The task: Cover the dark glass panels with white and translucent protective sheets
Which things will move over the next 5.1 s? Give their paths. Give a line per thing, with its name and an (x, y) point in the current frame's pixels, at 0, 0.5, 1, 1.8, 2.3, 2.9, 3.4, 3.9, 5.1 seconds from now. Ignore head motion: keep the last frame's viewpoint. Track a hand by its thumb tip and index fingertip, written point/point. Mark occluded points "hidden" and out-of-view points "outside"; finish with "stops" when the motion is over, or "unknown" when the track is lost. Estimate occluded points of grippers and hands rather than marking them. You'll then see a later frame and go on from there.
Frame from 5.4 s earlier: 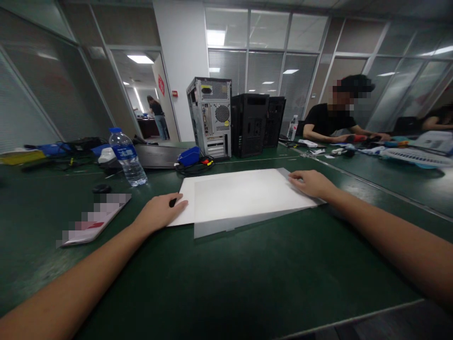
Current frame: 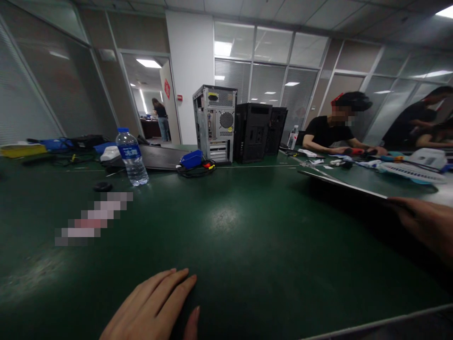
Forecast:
dark glass panel: hidden (339, 194) (263, 223) (234, 210) (237, 201) (239, 196) (239, 196) (239, 196) hidden
frosted translucent sheet: hidden (380, 200) (380, 200) (380, 200) (380, 200) (374, 203) (383, 211) (273, 197) (240, 198)

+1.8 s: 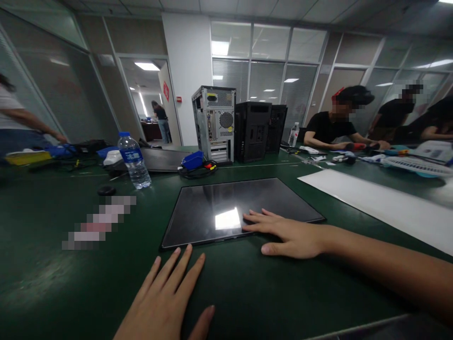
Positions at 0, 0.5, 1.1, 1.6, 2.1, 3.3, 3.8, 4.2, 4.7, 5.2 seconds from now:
dark glass panel: (237, 210) (240, 201) (241, 196) (241, 196) (241, 196) hidden hidden hidden hidden hidden
frosted translucent sheet: (382, 203) (382, 203) (378, 199) (388, 207) (275, 195) (243, 197) stops
glossy translucent sheet: hidden hidden hidden hidden (389, 206) (389, 206) (360, 198) (294, 195) (269, 195) (254, 197)
left hand: (205, 309)/(208, 257) (200, 272)/(210, 240) (207, 224)/(209, 204) (205, 223)/(203, 200) unknown
right hand: (263, 253)/(241, 227) (245, 234)/(236, 210) (300, 182)/(317, 176) (308, 180)/(310, 178) (275, 193)/(276, 191) (308, 184)/(317, 185) (294, 181)/(296, 176) (274, 186)/(272, 187) (280, 184)/(280, 184) (277, 191)/(273, 188)

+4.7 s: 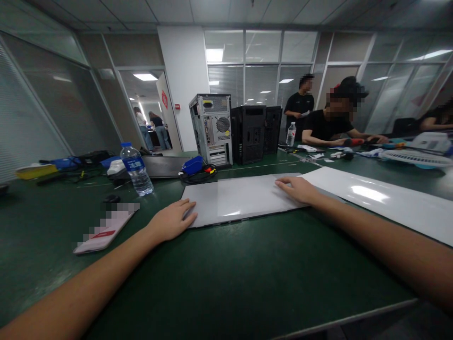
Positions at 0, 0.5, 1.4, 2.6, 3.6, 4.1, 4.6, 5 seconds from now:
glossy translucent sheet: (265, 195) (251, 198) (241, 198) (239, 199) hidden hidden hidden hidden
glossy translucent sheet: (386, 198) (386, 198) (386, 198) (380, 197) (255, 195) (238, 197) stops
opaque white sheet: hidden hidden hidden hidden (385, 199) (385, 199) (382, 199) (355, 193)
left hand: (198, 214)/(196, 203) (198, 213)/(196, 203) (195, 211)/(193, 205) (197, 214)/(195, 204) (198, 212)/(195, 203) (198, 210)/(195, 206) (185, 216)/(190, 204) (192, 212)/(191, 203)
right hand: (277, 184)/(278, 183) (274, 190)/(271, 188) (285, 185)/(283, 179) (303, 183)/(305, 178) (276, 188)/(274, 187) (272, 193)/(270, 193) (305, 182)/(314, 184) (288, 179)/(290, 179)

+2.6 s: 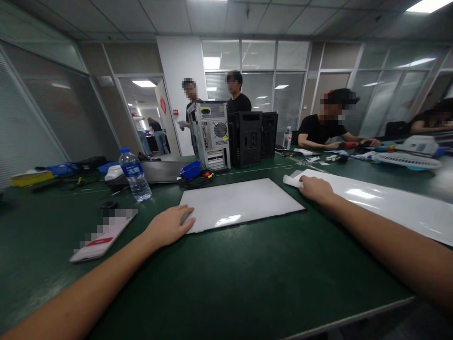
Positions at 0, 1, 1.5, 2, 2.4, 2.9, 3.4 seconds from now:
glossy translucent sheet: (372, 199) (252, 199) (236, 201) stops
opaque white sheet: hidden (376, 200) (376, 200) (374, 201) (347, 195) (270, 193) (237, 197)
left hand: (196, 219)/(193, 209) (196, 217)/(194, 208) (196, 215)/(193, 211) (183, 221)/(189, 209) (190, 217)/(189, 208) (191, 217)/(189, 207) (194, 213)/(189, 208)
right hand: (299, 186)/(301, 182) (273, 192)/(272, 191) (269, 197)/(267, 196) (301, 185)/(310, 187) (284, 183)/(286, 183) (279, 192)/(282, 190) (276, 197)/(275, 192)

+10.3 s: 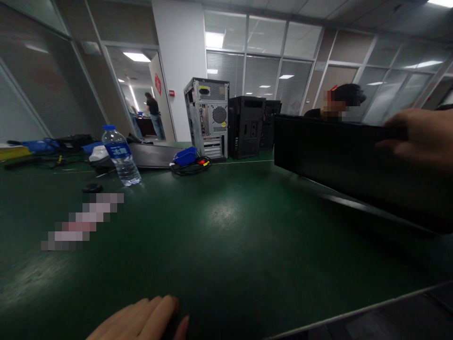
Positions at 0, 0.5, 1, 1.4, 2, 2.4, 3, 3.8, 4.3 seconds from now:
dark glass panel: hidden (264, 207) (234, 201) (234, 201) (228, 198) (226, 198) (224, 200) (221, 202) (220, 200)

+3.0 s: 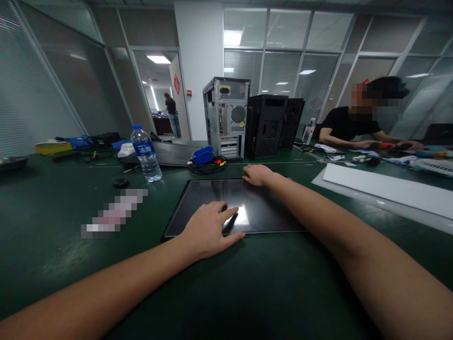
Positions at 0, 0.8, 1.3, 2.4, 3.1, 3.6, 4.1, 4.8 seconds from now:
opaque white sheet: (393, 188) (393, 188) (393, 188) (393, 188) (393, 188) (393, 188) (417, 195) (351, 192)
left hand: (245, 236)/(240, 210) (194, 194)/(189, 183) (189, 193)/(187, 184) (204, 196)/(192, 183) (207, 198)/(193, 185) (202, 196)/(196, 188) (213, 205)/(208, 191) (214, 202)/(209, 189)
right hand: (243, 178)/(246, 175) (252, 176)/(258, 178) (248, 172)/(252, 172) unknown

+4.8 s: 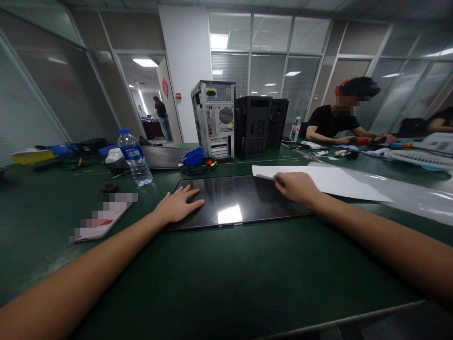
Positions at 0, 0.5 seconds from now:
opaque white sheet: (322, 180) (269, 190)

